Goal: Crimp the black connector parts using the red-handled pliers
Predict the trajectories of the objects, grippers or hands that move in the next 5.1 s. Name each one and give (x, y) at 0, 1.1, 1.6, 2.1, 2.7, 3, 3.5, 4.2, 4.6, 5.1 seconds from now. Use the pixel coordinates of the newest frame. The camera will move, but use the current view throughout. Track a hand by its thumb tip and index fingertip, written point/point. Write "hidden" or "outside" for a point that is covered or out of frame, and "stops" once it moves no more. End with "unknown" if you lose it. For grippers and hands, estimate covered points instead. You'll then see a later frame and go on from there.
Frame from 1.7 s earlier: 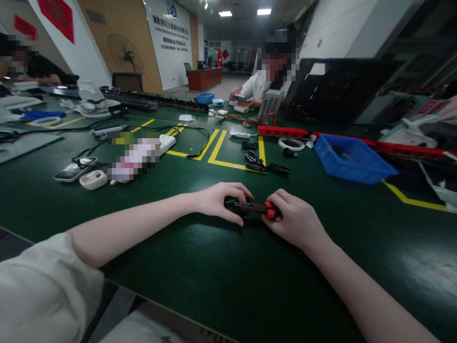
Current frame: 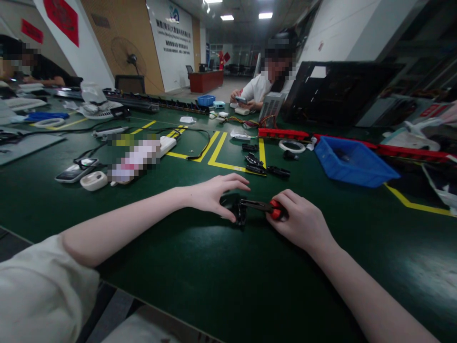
left hand: (233, 222)/(251, 193) (242, 201)/(247, 197) (242, 202)/(252, 191) (243, 206)/(253, 184) (242, 214)/(250, 204) (236, 230)/(241, 215) (238, 226)/(243, 217) stops
right hand: (271, 211)/(272, 207) (271, 209)/(276, 206) (273, 207)/(278, 204) (270, 211)/(273, 207) (269, 215)/(272, 212) (269, 217)/(274, 212) (264, 219)/(272, 215) (266, 219)/(272, 212) (264, 217)/(274, 208) (268, 212)/(273, 204)

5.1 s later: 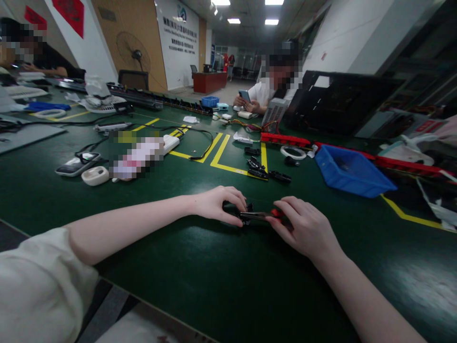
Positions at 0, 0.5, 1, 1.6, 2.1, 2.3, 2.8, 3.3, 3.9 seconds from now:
red-handled needle-nose pliers: (268, 215) (267, 215) (270, 214) (275, 217) (291, 203) (283, 204) (291, 205) (279, 210) (276, 213)
black connector part: (243, 213) (246, 211) (249, 209) (250, 211) (248, 208) (247, 210) (247, 212) (240, 204) (237, 204)
left hand: (240, 227)/(246, 218) (244, 224)/(246, 214) (246, 212)/(254, 211) (245, 212)/(252, 214) (242, 212)/(253, 215) (239, 215)/(255, 214) (244, 216)/(251, 213) (245, 210)/(246, 205) (245, 213)/(245, 207)
right hand: (269, 216)/(274, 208) (266, 215)/(275, 215) (270, 214)/(275, 214) (277, 230)/(284, 205) (296, 214)/(313, 190) (284, 213)/(301, 196) (291, 214)/(305, 197) (282, 220)/(294, 202) (278, 225)/(286, 205)

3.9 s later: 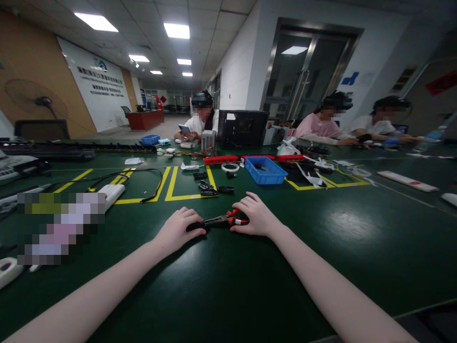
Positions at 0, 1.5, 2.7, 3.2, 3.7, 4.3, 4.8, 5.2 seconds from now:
left hand: (205, 230)/(204, 226) (203, 230)/(205, 223) (204, 227)/(206, 213) unknown

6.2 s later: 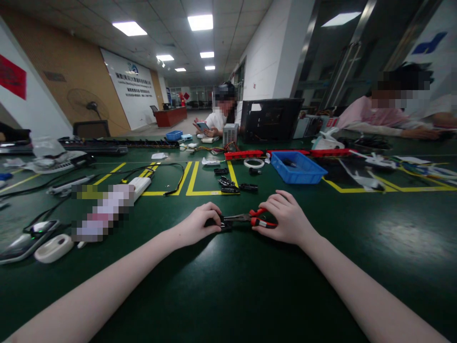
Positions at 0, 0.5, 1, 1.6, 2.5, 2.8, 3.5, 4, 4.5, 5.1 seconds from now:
left hand: (220, 228)/(219, 228) (220, 222)/(218, 223) (219, 213)/(221, 210) (221, 216)/(226, 209) (221, 217)/(220, 216) (224, 220)/(224, 218) (225, 224)/(227, 223) stops

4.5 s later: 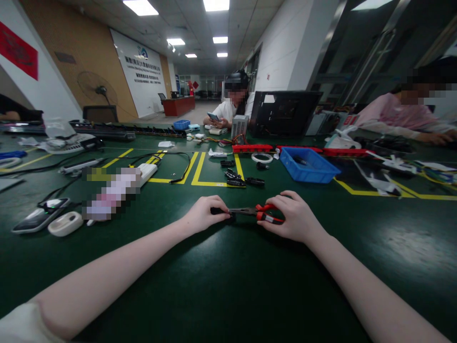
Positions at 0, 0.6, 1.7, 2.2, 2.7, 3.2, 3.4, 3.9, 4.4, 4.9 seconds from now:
left hand: (229, 216)/(230, 215) (229, 215)/(230, 215) (228, 220)/(232, 214) (228, 220)/(235, 210) (228, 220)/(233, 211) (227, 221)/(231, 211) (227, 216)/(231, 209) stops

